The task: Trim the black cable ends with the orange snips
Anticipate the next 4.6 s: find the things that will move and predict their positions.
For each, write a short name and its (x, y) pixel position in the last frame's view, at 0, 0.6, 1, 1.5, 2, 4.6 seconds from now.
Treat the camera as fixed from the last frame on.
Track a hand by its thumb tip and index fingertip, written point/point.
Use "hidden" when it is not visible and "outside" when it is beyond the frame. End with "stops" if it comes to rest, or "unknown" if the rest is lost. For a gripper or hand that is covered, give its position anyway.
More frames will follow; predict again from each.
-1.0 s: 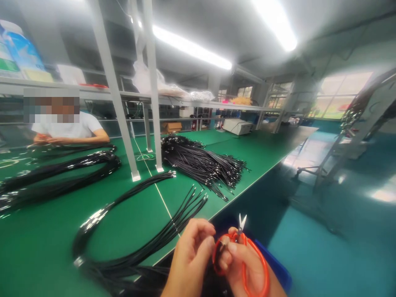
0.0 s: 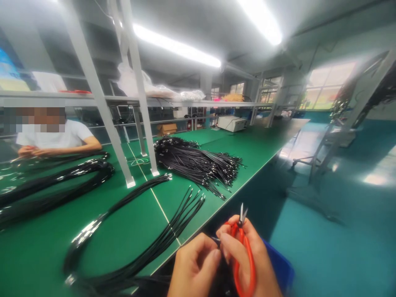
orange-handled snips: (241, 238) (240, 252) (236, 255) (239, 257) (237, 259) (242, 255)
left hand: (246, 248)/(244, 263) (248, 252)/(238, 264) (240, 240)/(245, 249) (228, 243)/(235, 234) (239, 250)/(244, 252) (240, 248)/(241, 259)
right hand: (249, 231)/(256, 225) (243, 238)/(250, 241) (243, 243)/(247, 242) (247, 241)/(252, 240) (249, 243)/(250, 239) (247, 267)/(253, 254)

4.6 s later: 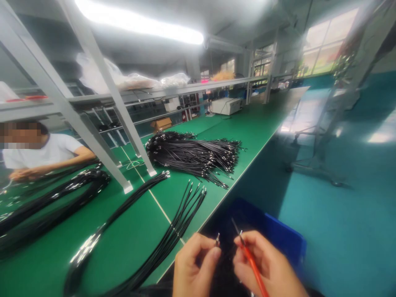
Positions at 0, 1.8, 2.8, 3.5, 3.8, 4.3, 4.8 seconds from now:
orange-handled snips: (247, 254) hidden (241, 284) (262, 263) (271, 245) (258, 247) (256, 244)
black cable: (217, 243) (213, 261) (216, 265) (226, 253) (176, 235) (182, 222) (185, 215)
black cable: hidden hidden hidden hidden hidden (233, 256) (239, 245)
left hand: (244, 247)/(247, 257) (241, 260)/(242, 270) (244, 269)/(240, 274) (255, 254)/(258, 265) (223, 244)/(226, 243) (220, 228)/(216, 223) (212, 220)/(218, 216)

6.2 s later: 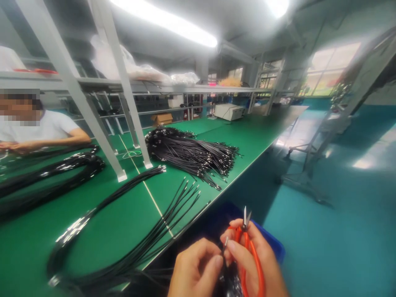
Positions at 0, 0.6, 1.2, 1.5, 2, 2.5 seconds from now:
orange-handled snips: (244, 239) (245, 241) (236, 248) (236, 246) (233, 244) (230, 242)
black cable: (223, 248) (221, 250) (217, 246) (213, 250) (207, 243) (208, 244)
left hand: (245, 255)/(248, 266) (244, 256)/(248, 268) (244, 242)/(244, 253) (240, 239)/(237, 248) (225, 240)/(233, 234) (233, 249)/(237, 257)
right hand: (253, 235)/(258, 226) (255, 236)/(259, 232) (249, 247)/(251, 238) (248, 242)/(249, 235) (246, 239)/(249, 231) (242, 235)/(245, 230)

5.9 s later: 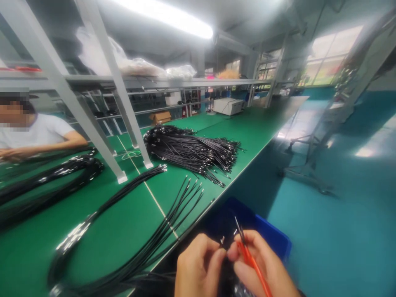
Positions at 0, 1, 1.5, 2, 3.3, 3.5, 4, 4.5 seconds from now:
orange-handled snips: (246, 252) (247, 250) (252, 283) hidden (236, 243) (238, 247) (240, 278) (236, 272)
black cable: (221, 244) (224, 251) (219, 249) (219, 253) (220, 258) (217, 256) (213, 253) (214, 255)
left hand: (246, 247)/(247, 260) (247, 255)/(243, 267) (243, 250)/(241, 260) (245, 251)/(243, 266) (249, 256)/(244, 268) (244, 256)/(239, 266) (241, 252)/(236, 261) (241, 257)/(237, 264)
right hand: (259, 261)/(262, 245) (252, 244)/(259, 236) outside/(262, 281) unknown

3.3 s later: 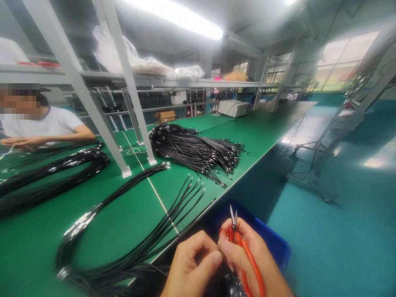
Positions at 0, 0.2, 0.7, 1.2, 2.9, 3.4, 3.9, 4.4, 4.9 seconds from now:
orange-handled snips: (236, 239) (238, 243) (238, 273) (235, 268) hidden (247, 264) (247, 270) (247, 275) (268, 245)
black cable: (220, 252) (218, 251) (214, 248) (214, 250) (212, 252) (218, 245) (217, 252) (217, 247) (191, 208)
left hand: (249, 253)/(243, 265) (244, 252)/(238, 262) (241, 248)/(236, 256) (241, 252)/(236, 259) (239, 250)/(234, 259) (248, 247)/(240, 256) (246, 253)/(239, 262) (247, 247)/(244, 256) (224, 223)/(227, 218)
right hand: (243, 241)/(250, 232) (249, 252)/(249, 233) (266, 281)/(250, 277) (258, 282)/(248, 276) unknown

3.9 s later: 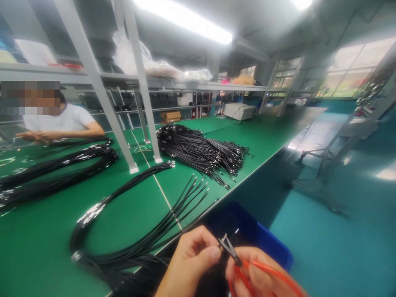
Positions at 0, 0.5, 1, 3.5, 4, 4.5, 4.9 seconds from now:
orange-handled snips: (249, 265) (249, 270) (271, 243) hidden (262, 250) (263, 245) (263, 237)
black cable: (221, 246) (220, 242) (195, 205) hidden hidden hidden hidden
black cable: hidden hidden hidden hidden (220, 255) (226, 246) (230, 244)
left hand: (249, 249)/(241, 257) (250, 244)/(245, 253) (226, 222)/(230, 217) unknown

